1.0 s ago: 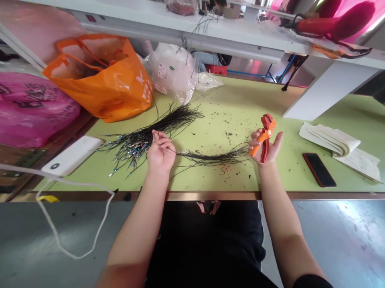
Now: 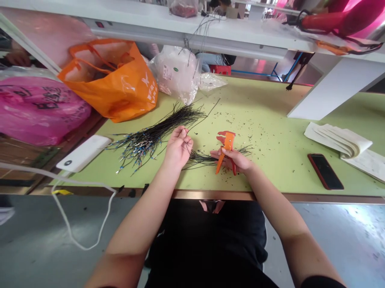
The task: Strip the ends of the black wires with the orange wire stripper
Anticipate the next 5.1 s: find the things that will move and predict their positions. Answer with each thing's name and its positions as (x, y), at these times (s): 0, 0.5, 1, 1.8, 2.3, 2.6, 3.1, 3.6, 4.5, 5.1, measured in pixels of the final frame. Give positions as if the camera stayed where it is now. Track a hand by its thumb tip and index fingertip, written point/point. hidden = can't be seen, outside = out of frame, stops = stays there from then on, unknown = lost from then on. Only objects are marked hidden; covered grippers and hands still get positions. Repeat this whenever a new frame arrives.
orange wire stripper: (227, 147) (246, 139) (252, 139) (244, 141) (242, 140) (236, 140) (230, 146) stops
single black wire: (192, 128) (199, 142) (203, 148) (216, 147) (218, 147) (216, 149) (209, 139) (209, 139) stops
left hand: (187, 127)/(181, 127) (187, 142)/(184, 141) (196, 148)/(193, 146) (221, 149)/(223, 151) (217, 145)/(222, 148) (216, 149)/(219, 151) (208, 138)/(211, 140) stops
right hand: (221, 149)/(220, 154) (242, 140)/(236, 147) (254, 136)/(244, 142) (238, 143)/(234, 149) (233, 143)/(231, 147) (227, 145)/(224, 149) (224, 154)/(222, 159) (225, 152)/(223, 160) (225, 150)/(223, 161) (224, 148)/(225, 161)

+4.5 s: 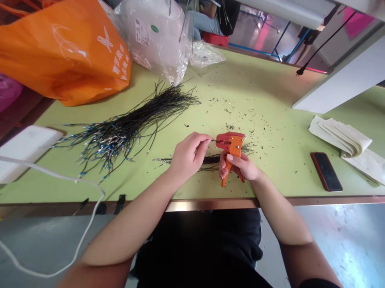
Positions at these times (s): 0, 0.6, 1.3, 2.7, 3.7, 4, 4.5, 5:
orange wire stripper: (233, 149) (233, 148) (231, 149) (231, 142) (234, 143) stops
single black wire: (208, 141) (209, 141) (208, 141) (216, 147) (220, 150) stops
left hand: (207, 141)/(211, 142) (207, 141)/(211, 142) (205, 139)/(209, 143) (216, 146)/(217, 147) (219, 152)/(221, 155) stops
right hand: (227, 155)/(224, 167) (227, 153)/(225, 166) (225, 153)/(226, 169) (232, 145)/(217, 148) (236, 145)/(222, 147) (237, 145)/(223, 148) (235, 145)/(222, 154) (239, 143)/(226, 151)

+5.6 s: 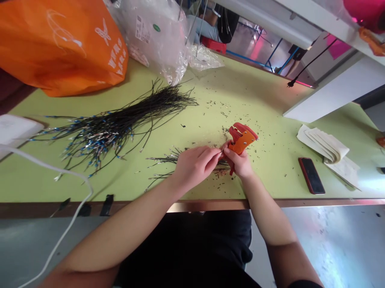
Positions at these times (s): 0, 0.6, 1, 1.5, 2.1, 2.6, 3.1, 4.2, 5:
orange wire stripper: (240, 142) (270, 139) (259, 139) (259, 138) (254, 138) (254, 138) (249, 140) (242, 146) (267, 136)
single black wire: (220, 150) (217, 150) (180, 130) hidden hidden hidden hidden hidden hidden
single black wire: hidden hidden hidden hidden hidden hidden (206, 143) (221, 147) (218, 146)
left hand: (217, 153)/(219, 154) (206, 158)/(205, 161) (157, 136)/(159, 136) (149, 132)/(149, 124) (197, 162)/(201, 161) (194, 161)/(202, 156) (187, 157)/(196, 149) (212, 151)/(219, 144) (201, 150)/(203, 155)
right hand: (225, 150)/(225, 150) (260, 133)/(258, 138) (248, 136)/(246, 139) (250, 135)/(247, 139) (247, 136)/(245, 140) (245, 137)/(242, 140) (241, 140)/(237, 142) (229, 152)/(228, 149) (248, 136)/(252, 136)

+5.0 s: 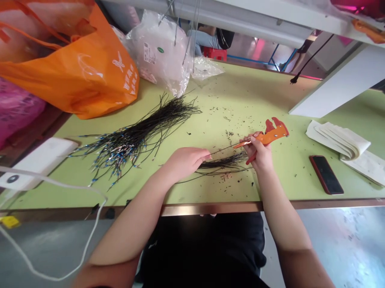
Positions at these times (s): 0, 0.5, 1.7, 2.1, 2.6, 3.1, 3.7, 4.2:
orange wire stripper: (269, 137) (241, 143) (238, 151) (230, 156) stops
single black wire: (221, 150) (222, 150) (206, 147) (210, 148) (211, 149) (211, 149) (210, 148) (209, 147)
left hand: (205, 155)/(209, 160) (218, 152)/(219, 152) (210, 147)/(210, 144) (211, 149)/(210, 149) (211, 151)/(213, 151) (209, 149)/(212, 149) (208, 148)/(210, 148) (205, 147)/(209, 147)
right hand: (250, 138)/(254, 138) (227, 148)/(228, 148) (241, 153)/(230, 162) (230, 161)/(221, 169) (229, 161)/(221, 168) (226, 161)/(221, 168) (225, 157)/(222, 165) (223, 158)/(223, 166)

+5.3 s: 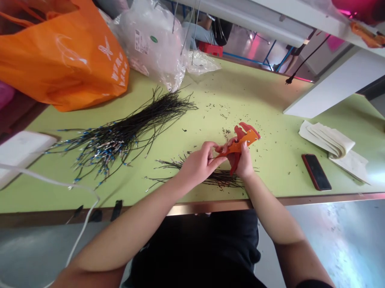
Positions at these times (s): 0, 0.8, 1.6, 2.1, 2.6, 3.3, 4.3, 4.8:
orange wire stripper: (242, 142) (242, 142) (225, 142) (220, 142) (223, 143) stops
single black wire: (217, 152) (216, 154) (209, 143) (211, 145) (213, 147) stops
left hand: (224, 158)/(218, 150) (225, 157)/(225, 157) (206, 144)/(208, 144) (209, 147)/(210, 146) (211, 150)/(214, 149) (212, 152)/(215, 151) stops
right hand: (243, 140)/(230, 146) (232, 159)/(217, 153) (220, 159)/(214, 159) (216, 158)/(211, 160) (223, 155)/(213, 159) (227, 155)/(219, 165) stops

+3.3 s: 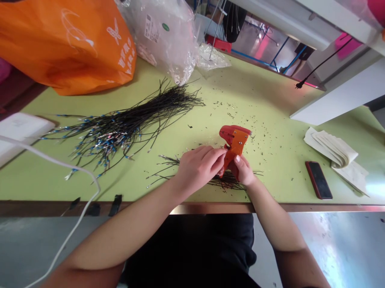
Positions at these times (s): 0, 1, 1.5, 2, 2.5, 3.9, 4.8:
orange wire stripper: (235, 145) (233, 145) (234, 146) (234, 146) (251, 139) (267, 135) (268, 135)
single black wire: (224, 150) (223, 148) (224, 149) (225, 151) (225, 149) (204, 131) hidden
left hand: (221, 153)/(225, 152) (219, 152)/(224, 151) (221, 154)/(225, 153) (221, 154)/(225, 154) (221, 153)/(225, 153) (194, 135)/(194, 134) (217, 172)/(219, 166)
right hand: (236, 157)/(225, 167) (236, 157)/(223, 167) (236, 158)/(223, 168) (235, 158)/(224, 171) (246, 151)/(233, 157) (247, 142)/(248, 140) (249, 143)/(249, 141)

